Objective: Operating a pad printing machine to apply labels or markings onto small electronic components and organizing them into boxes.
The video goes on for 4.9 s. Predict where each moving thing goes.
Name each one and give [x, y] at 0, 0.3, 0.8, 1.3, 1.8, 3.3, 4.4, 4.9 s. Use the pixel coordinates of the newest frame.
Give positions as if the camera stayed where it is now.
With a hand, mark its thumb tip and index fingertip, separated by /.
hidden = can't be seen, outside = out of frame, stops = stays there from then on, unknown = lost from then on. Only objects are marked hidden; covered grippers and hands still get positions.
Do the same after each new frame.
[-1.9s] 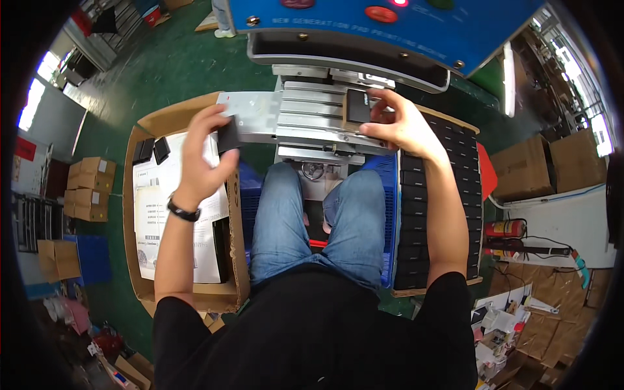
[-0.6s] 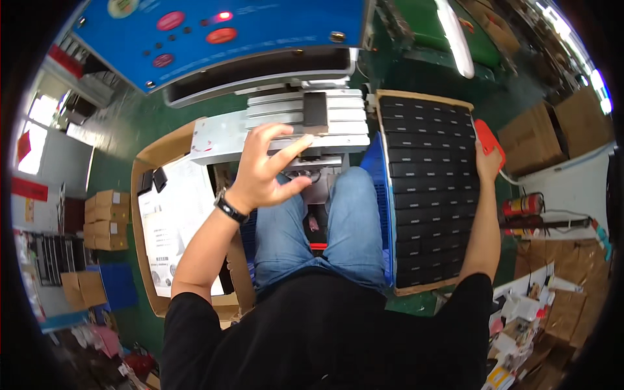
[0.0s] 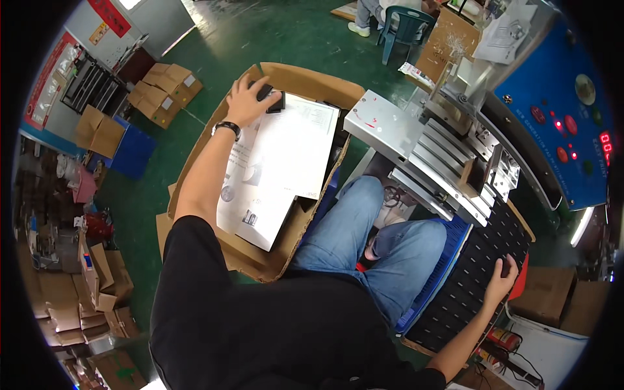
small black plastic case: [478, 175] [478, 175] [478, 175] [478, 175] [513, 214] hidden hidden hidden
small black plastic case: hidden hidden hidden [293, 137] [471, 175] [478, 177] [497, 195] [488, 273]
small black plastic case: hidden hidden hidden hidden [325, 150] [303, 145] [473, 173] [475, 176]
left hand: [282, 99]/[270, 80] [288, 105]/[273, 89] [296, 160]/[283, 134] [295, 150]/[303, 121] [460, 188]/[481, 165] [299, 158]/[313, 129] [462, 183]/[486, 160] [465, 201]/[483, 173]
right hand: [501, 262]/[508, 257] [499, 268]/[507, 261] [495, 253]/[501, 246] [479, 200]/[494, 175] [491, 222]/[512, 208] [484, 210]/[488, 208] [478, 210]/[501, 191] [484, 265]/[492, 273]

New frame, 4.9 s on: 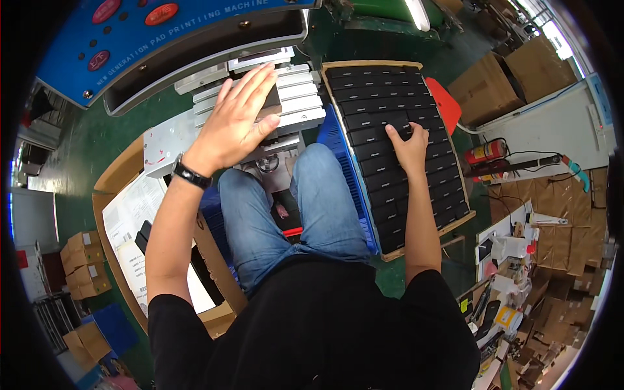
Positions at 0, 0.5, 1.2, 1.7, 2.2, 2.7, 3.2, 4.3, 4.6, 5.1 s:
small black plastic case: [269, 96] [269, 96] [269, 96] [267, 90] [414, 112] [410, 122] hidden hidden hidden hidden
small black plastic case: hidden hidden [145, 236] [184, 146] [266, 94] [268, 90] [268, 90] [268, 85] [395, 98] [422, 121]
small black plastic case: hidden hidden hidden hidden hidden hidden [150, 240] [222, 114] [270, 94] [265, 94]
left hand: [281, 121]/[278, 79] [197, 218]/[181, 194] [160, 241]/[141, 217] [200, 161]/[184, 121] [272, 111]/[272, 77] [287, 169]/[284, 120] [163, 251]/[143, 227] [233, 131]/[226, 89] [276, 110]/[276, 77] [211, 200]/[201, 169]
right hand: [390, 130]/[407, 126] [388, 119]/[409, 115] [309, 101]/[314, 85] [284, 113]/[277, 82] [404, 122]/[416, 112] [398, 119]/[422, 119] [392, 95]/[396, 87] [282, 112]/[281, 75] [388, 114]/[397, 97] [414, 118]/[434, 122]

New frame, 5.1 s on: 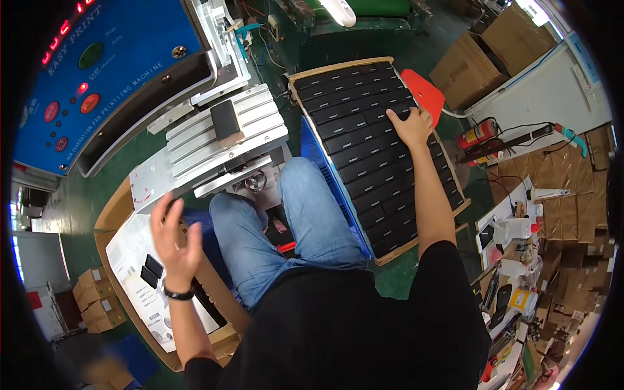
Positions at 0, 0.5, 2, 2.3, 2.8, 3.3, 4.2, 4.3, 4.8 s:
small black plastic case: [225, 119] [225, 119] [407, 99] [429, 114] hidden hidden hidden hidden hidden
small black plastic case: [149, 277] [151, 278] [229, 128] [226, 118] [226, 118] [226, 118] [279, 96] [329, 103] hidden
small black plastic case: [154, 265] [154, 265] [154, 265] [154, 265] [154, 265] [144, 257] [222, 127] [230, 123] [226, 119]
left hand: [196, 227]/[181, 201] [160, 289]/[145, 266] [236, 144]/[232, 108] [246, 209]/[240, 169] [167, 267]/[140, 244] [158, 258]/[146, 244] [225, 136]/[221, 104] [237, 135]/[238, 103] [231, 214]/[229, 182]
right hand: [393, 113]/[415, 114] [373, 100]/[378, 93] [397, 112]/[410, 97] [421, 113]/[437, 116] [384, 98]/[393, 95] [330, 93]/[325, 79] [284, 124]/[288, 87] [321, 123]/[332, 100] [335, 151]/[366, 140]

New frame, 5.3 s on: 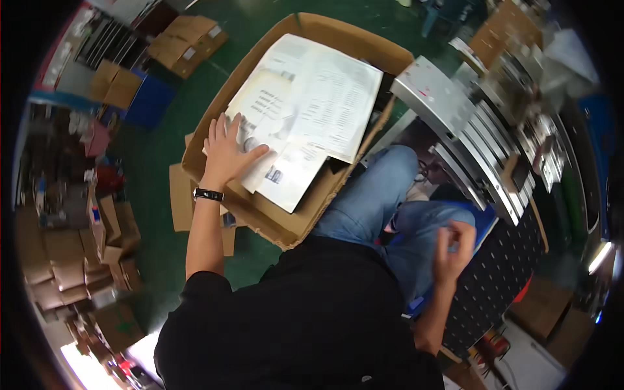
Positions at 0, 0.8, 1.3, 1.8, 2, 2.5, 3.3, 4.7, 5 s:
stack of printed paper sheets: [297, 117] [276, 118] [285, 121] [276, 134] [280, 142] [281, 140] [138, 163] hidden hidden
left hand: [268, 153]/[241, 116] [256, 127]/[239, 105] [265, 112]/[245, 84] [233, 120]/[233, 108] [241, 136]/[238, 124] [257, 145]/[245, 126] [157, 183]/[156, 178] [360, 113]/[373, 87] [361, 98]/[371, 69]
right hand: [443, 233]/[452, 225] [275, 195]/[289, 159] [331, 149]/[344, 122] [319, 174]/[331, 148] [317, 175]/[328, 148] [305, 173]/[312, 144] [299, 162]/[298, 119] [397, 234]/[400, 221] [449, 236]/[454, 225]

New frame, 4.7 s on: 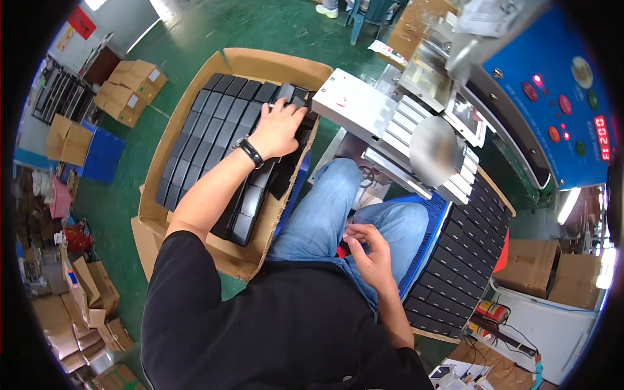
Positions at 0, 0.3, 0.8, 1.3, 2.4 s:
small black plastic case: hidden hidden [468, 156] [472, 283] hidden
small black plastic case: hidden [281, 109] [402, 126] [416, 131] [459, 153]
left hand: [294, 136]/[303, 109] [290, 122]/[296, 93] [426, 160]/[442, 123] [436, 175]/[456, 150] [279, 158]/[287, 128]
right hand: [349, 243]/[349, 231] [399, 234]/[401, 222] [449, 174]/[471, 144] [467, 272]/[479, 279] [461, 243]/[468, 242]

